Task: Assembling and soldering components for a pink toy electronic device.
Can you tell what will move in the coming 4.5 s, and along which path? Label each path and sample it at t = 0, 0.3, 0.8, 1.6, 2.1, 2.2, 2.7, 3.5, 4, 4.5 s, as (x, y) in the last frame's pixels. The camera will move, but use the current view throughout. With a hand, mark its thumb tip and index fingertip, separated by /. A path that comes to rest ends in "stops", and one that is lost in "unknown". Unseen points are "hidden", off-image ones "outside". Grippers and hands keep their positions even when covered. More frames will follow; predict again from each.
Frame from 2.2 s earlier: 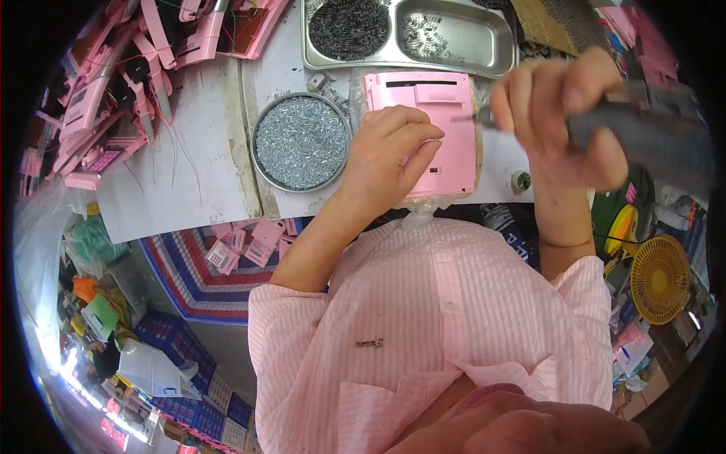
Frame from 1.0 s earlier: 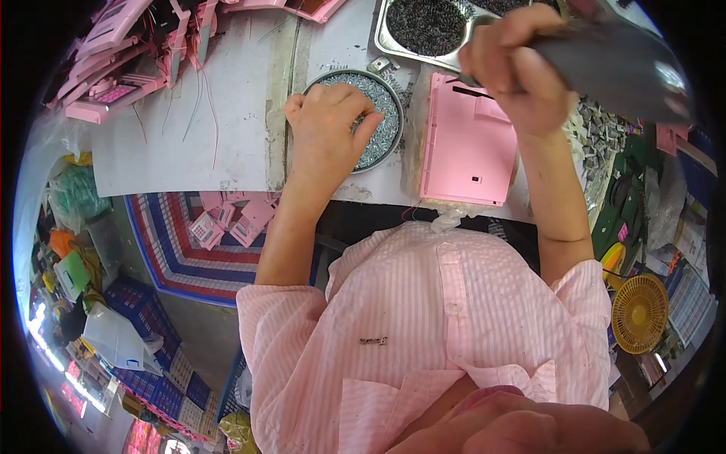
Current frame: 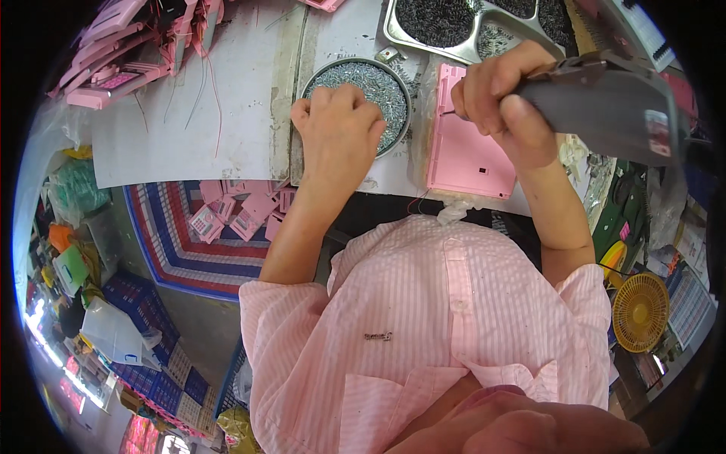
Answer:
gray electric screwdriver: (590, 109) (562, 118) (628, 214) (562, 244) (666, 287) (658, 287) (668, 226) hidden hidden hidden
closed pink toy panel: (473, 133) (473, 133) (473, 133) (473, 133) (490, 143) (480, 151) (287, 219) hidden hidden hidden
open pink toy panel with circuit board: hidden hidden hidden hidden hidden hidden hidden hidden (492, 154) (468, 131)
left hand: (382, 122)/(377, 113) (379, 106)/(367, 104) (442, 170)/(440, 166) (379, 143)/(390, 104) (507, 120)/(517, 95) (456, 140)/(459, 104) (264, 230)/(266, 229) unknown
right hand: (513, 111)/(503, 91) (449, 116)/(466, 104) (596, 235)/(566, 174) (471, 234)/(482, 206) (617, 306)/(621, 261) (656, 332)/(667, 293) (659, 249)/(645, 190) (586, 156)/(567, 83) (526, 135)/(504, 147) (497, 120)/(511, 128)

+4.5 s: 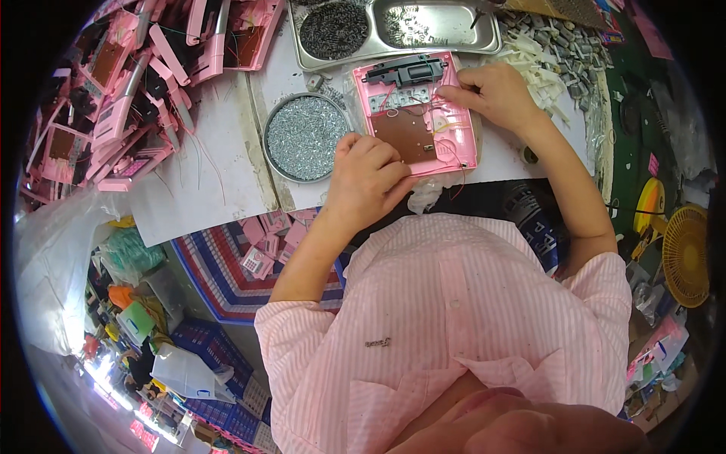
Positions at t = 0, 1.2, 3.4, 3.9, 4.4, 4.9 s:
small round speaker: hidden hidden hidden (473, 129) (444, 147) (447, 148)
left hand: (409, 180)/(404, 173) (431, 133)/(426, 128) (394, 183)/(392, 173) (391, 185)/(392, 172) (389, 185)/(389, 172) (395, 158)/(396, 149)
right hand: (442, 93)/(468, 95) (471, 109)/(474, 106) unknown

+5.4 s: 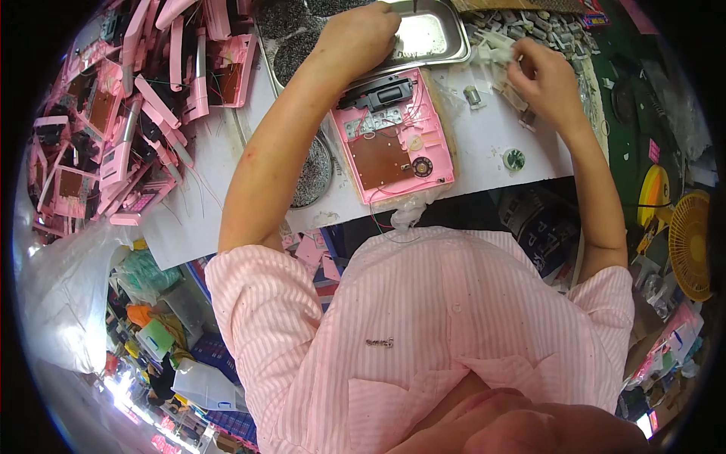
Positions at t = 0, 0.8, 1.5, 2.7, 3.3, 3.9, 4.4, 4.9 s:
white plastic latch: (514, 62) (440, 186) (471, 136) (425, 139) stops
small silver motor: hidden hidden hidden hidden (483, 118) (544, 149) (537, 149) (512, 160)
left hand: (387, 31)/(382, 30) (409, 172)/(409, 173) (416, 154)/(415, 148) (413, 173)/(414, 162) (462, 149)/(454, 123) outside outside (446, 148)/(448, 139)
right hand: (514, 68)/(515, 60) (455, 190)/(448, 181) (476, 151)/(470, 128) (456, 124)/(449, 104) (486, 129)/(488, 105) (540, 172)/(528, 122) (536, 167)/(530, 134) (521, 169)/(511, 143)

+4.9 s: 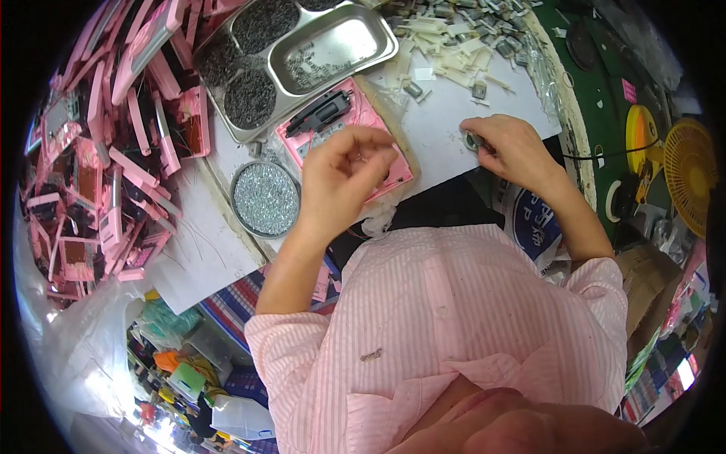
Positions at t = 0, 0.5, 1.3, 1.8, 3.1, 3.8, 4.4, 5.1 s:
small silver motor: (473, 140) (413, 172) (412, 192) (408, 187) (363, 119) hidden hidden hidden
left hand: (389, 150)/(389, 140) (404, 195)/(394, 173) (401, 199)/(390, 192) (398, 192)/(388, 178) (329, 138)/(322, 136) (351, 145)/(340, 129) (343, 144)/(336, 133) (344, 161)/(339, 153)
right hand: (486, 146)/(467, 124) (426, 188)/(398, 152) (422, 201)/(409, 181) (427, 191)/(413, 180) (377, 117)/(366, 105) (359, 130)/(359, 120) (361, 130)/(360, 119) (363, 130)/(354, 124)

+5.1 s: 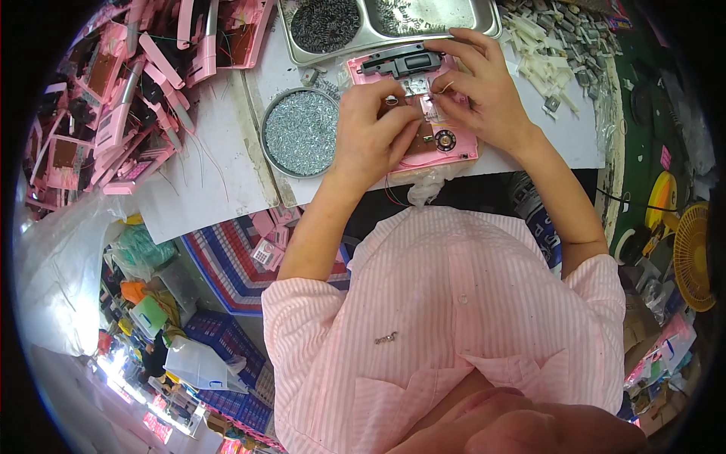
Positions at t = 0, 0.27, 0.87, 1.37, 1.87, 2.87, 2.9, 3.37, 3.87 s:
black soldering iron: hidden hidden hidden hidden (569, 151) (532, 154) (533, 153) (548, 143) (554, 141)
left hand: (410, 118)/(410, 108) (380, 97)/(362, 75) (422, 100)/(422, 96) (436, 95)/(433, 88) (442, 97)/(440, 89) stops
right hand: (441, 94)/(438, 85) (442, 105)/(441, 93) (504, 112)/(505, 98) (682, 148)/(681, 153) (559, 148)/(567, 130) (511, 144)/(519, 128) (513, 145)/(522, 128) (527, 135)/(538, 117) (532, 133)/(544, 117)

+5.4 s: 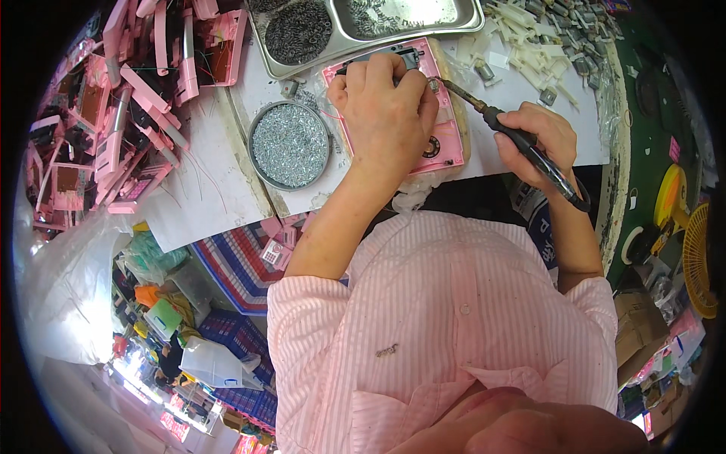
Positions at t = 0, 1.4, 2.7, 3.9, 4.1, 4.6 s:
black soldering iron: (518, 141) (433, 60) (490, 121) (486, 113) (495, 115) (524, 124)
left hand: (426, 93)/(421, 89) (396, 100)/(394, 96) (389, 88)/(377, 90) stops
right hand: (497, 134)/(504, 116) (406, 86)/(392, 32) (460, 117)/(453, 94) (458, 114)/(450, 91) (470, 115)/(466, 91) (501, 120)/(502, 97)

